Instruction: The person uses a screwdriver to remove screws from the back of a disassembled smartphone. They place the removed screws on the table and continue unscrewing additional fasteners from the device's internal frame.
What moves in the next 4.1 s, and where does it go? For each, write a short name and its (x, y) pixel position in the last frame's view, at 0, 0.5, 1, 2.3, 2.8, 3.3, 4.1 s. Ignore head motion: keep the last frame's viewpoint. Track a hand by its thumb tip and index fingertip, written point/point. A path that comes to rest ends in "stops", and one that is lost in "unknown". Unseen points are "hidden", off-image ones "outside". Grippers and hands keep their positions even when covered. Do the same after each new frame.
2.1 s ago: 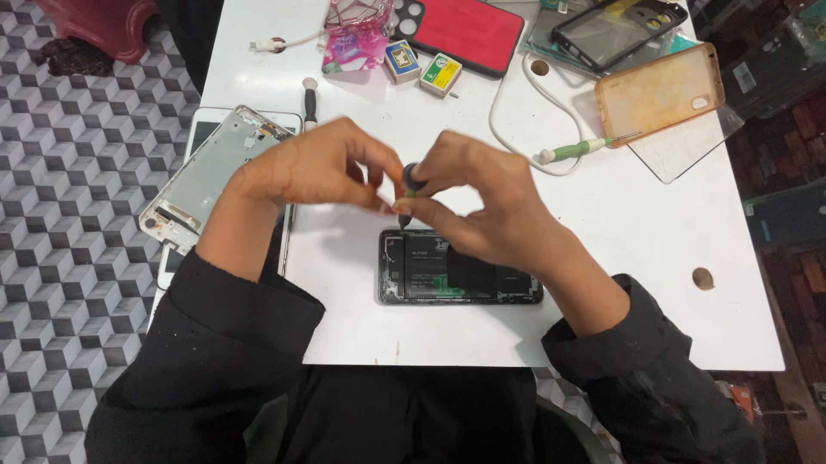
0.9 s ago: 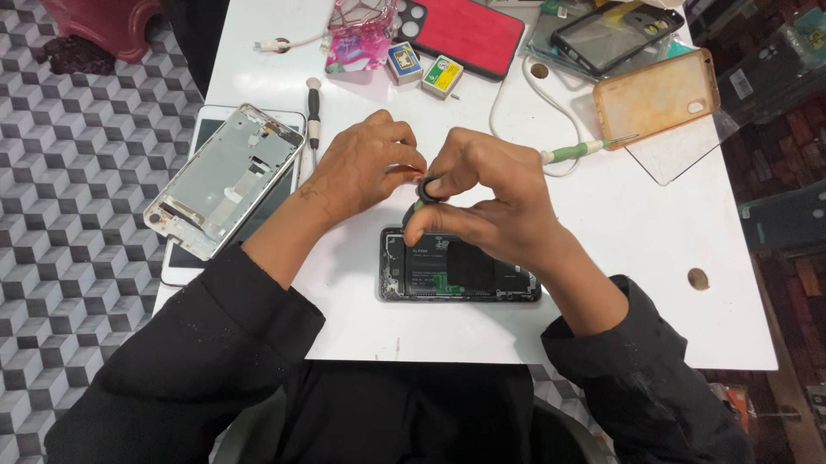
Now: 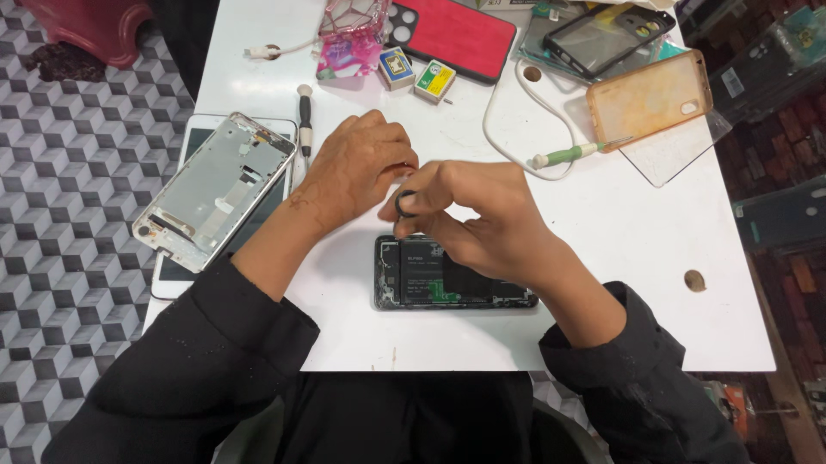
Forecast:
black and green precision screwdriver: (404, 215) (404, 204) (401, 203) (419, 188) (434, 171) (487, 159) (456, 215)
left hand: (408, 174)/(410, 171) (412, 182)/(412, 178) (408, 185)/(416, 179) (414, 157)/(395, 159) (417, 168)/(404, 163) (410, 156)/(399, 150) (404, 220)/(394, 197)
right hand: (405, 220)/(424, 212) (403, 202)/(420, 192) (398, 199)/(420, 188) (388, 199)/(451, 164) (424, 159)/(453, 138) (433, 159)/(473, 96) (438, 188)/(415, 189)

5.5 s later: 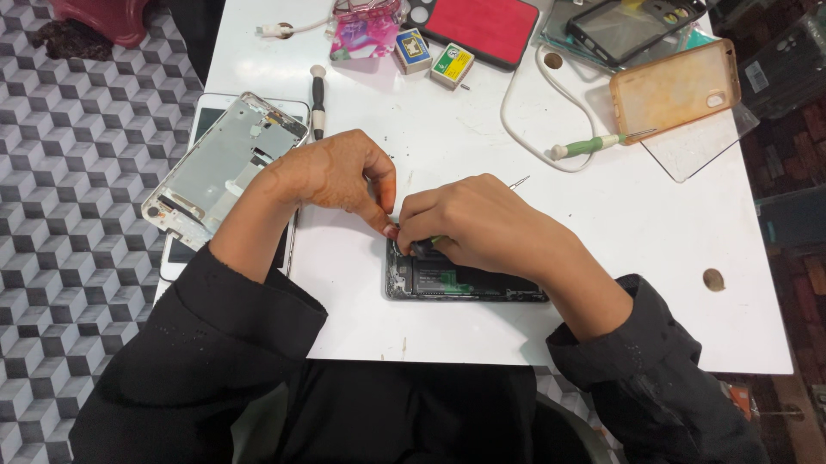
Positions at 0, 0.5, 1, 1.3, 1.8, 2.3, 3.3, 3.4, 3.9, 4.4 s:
right hand: (445, 245)/(411, 250) (445, 241)/(407, 246) (426, 251)/(406, 243) (417, 251)/(398, 236) (418, 250)/(397, 236) (416, 253)/(397, 239) (414, 258)/(398, 241) (415, 258)/(400, 240) (414, 255)/(401, 238) (408, 253)/(398, 238)

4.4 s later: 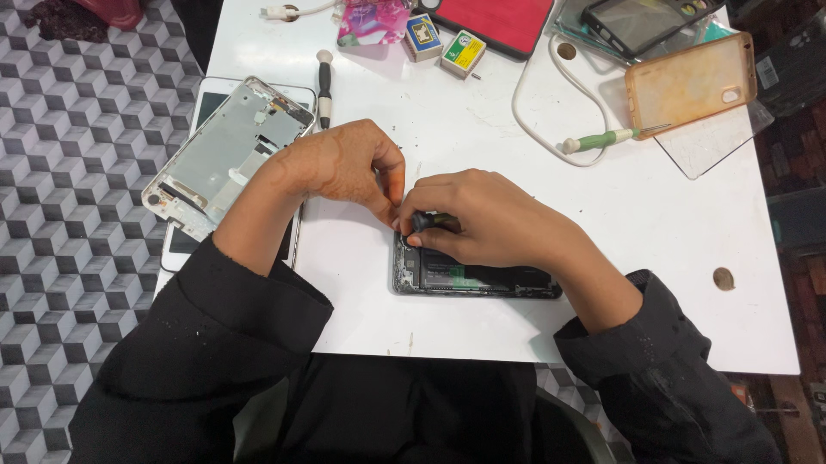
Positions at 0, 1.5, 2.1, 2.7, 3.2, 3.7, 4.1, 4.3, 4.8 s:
black and green precision screwdriver: (441, 219) (440, 223) (442, 224) (443, 219) (444, 220) (443, 219) (443, 212) (447, 208) (461, 159)
right hand: (415, 246)/(405, 230) (419, 246)/(405, 231) (424, 250)/(410, 238) (417, 250)/(407, 235) (417, 249)/(406, 234) (417, 247)/(406, 231) (418, 247)/(409, 233) (411, 247)/(404, 226) (451, 145)/(471, 95)

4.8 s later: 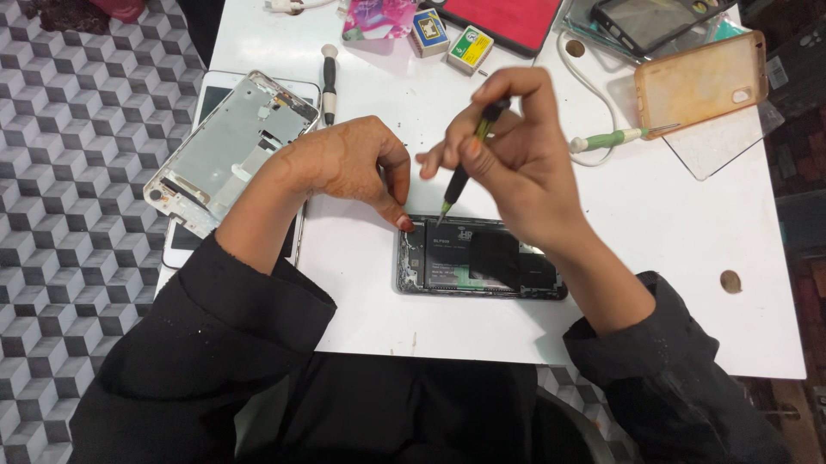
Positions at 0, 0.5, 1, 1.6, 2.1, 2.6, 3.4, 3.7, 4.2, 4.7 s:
black and green precision screwdriver: (469, 157) (448, 178) (445, 191) (457, 215) (470, 205) (464, 210) (460, 212) (462, 220) (465, 216) (465, 227)
left hand: (402, 234)/(391, 206) (396, 230)/(392, 205) (393, 229)/(390, 204) (402, 246)/(407, 224) (404, 248)/(409, 224) (403, 251)/(412, 226) (386, 131)/(396, 123) (396, 137)/(402, 133) (389, 132)/(397, 141) (375, 125)/(407, 126)
right hand: (459, 143)/(480, 92) (444, 169)/(462, 139) (439, 190)/(457, 160) (440, 239)/(473, 176) (448, 232)/(501, 156) (449, 232)/(488, 167) (436, 235)/(491, 184) (465, 231)/(498, 199) (469, 229)/(503, 189) (448, 243)/(504, 203)

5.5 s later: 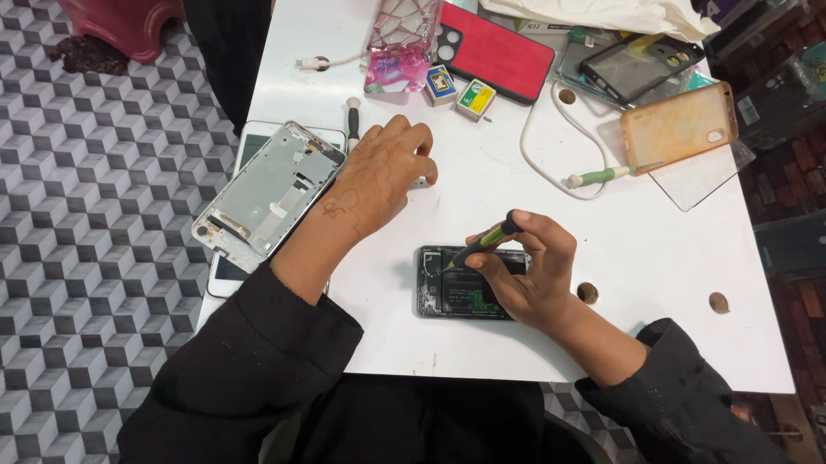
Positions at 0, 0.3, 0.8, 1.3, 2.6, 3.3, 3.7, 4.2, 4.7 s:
black and green precision screwdriver: (479, 245) (477, 246) (480, 245) (475, 260) (459, 280) (449, 267) (456, 264) (475, 262) (468, 244)
left hand: (402, 186)/(427, 186) (404, 182)/(428, 184) (422, 183)/(425, 191) (432, 176)/(436, 165) (418, 276)/(415, 270) (421, 278)/(415, 269) (419, 275)/(418, 270) (424, 279)/(416, 272) (429, 282)/(420, 274)
right hand: (469, 259)/(517, 221) (468, 260)/(514, 221) (467, 255)/(509, 219) (468, 274)/(495, 245) (449, 294)/(476, 273) (455, 285)/(452, 263) (440, 282)/(462, 254) (451, 288)/(497, 237) (452, 274)/(488, 201)

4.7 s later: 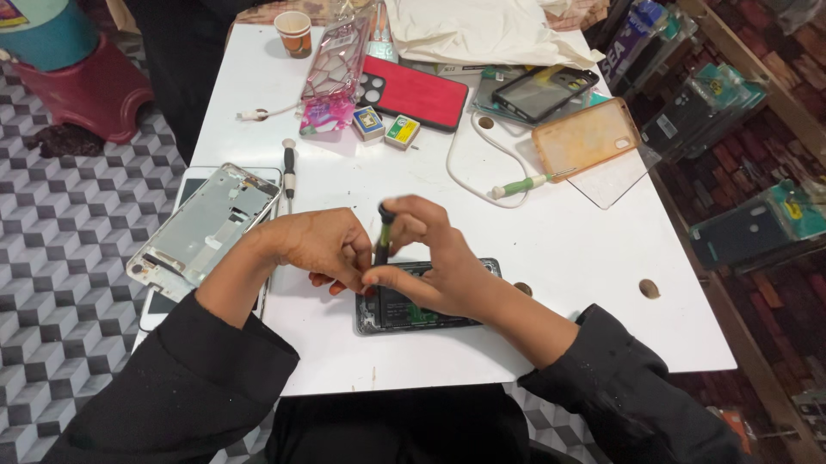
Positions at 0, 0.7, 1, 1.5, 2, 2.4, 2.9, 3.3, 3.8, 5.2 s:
black and green precision screwdriver: (382, 245) (395, 240) (396, 244) (392, 245) (392, 233) (402, 217) (453, 217) (421, 267) (409, 267) (399, 304)
left hand: (362, 294)/(354, 289) (365, 292)/(356, 287) (361, 291)/(352, 285) (360, 294)/(347, 285) (362, 292)/(349, 285) (366, 292)/(353, 286) (379, 249)/(366, 240) (366, 269)/(367, 252) (371, 279)/(364, 262) (353, 309)/(332, 280)
right hand: (374, 279)/(390, 200) (409, 223)/(421, 206) (393, 241)/(431, 215) (396, 259)/(443, 219) (403, 225)/(421, 193) (402, 207)/(434, 172) (417, 198)/(422, 177) (375, 263)/(373, 248) (394, 252)/(375, 256) (394, 326)/(375, 324)

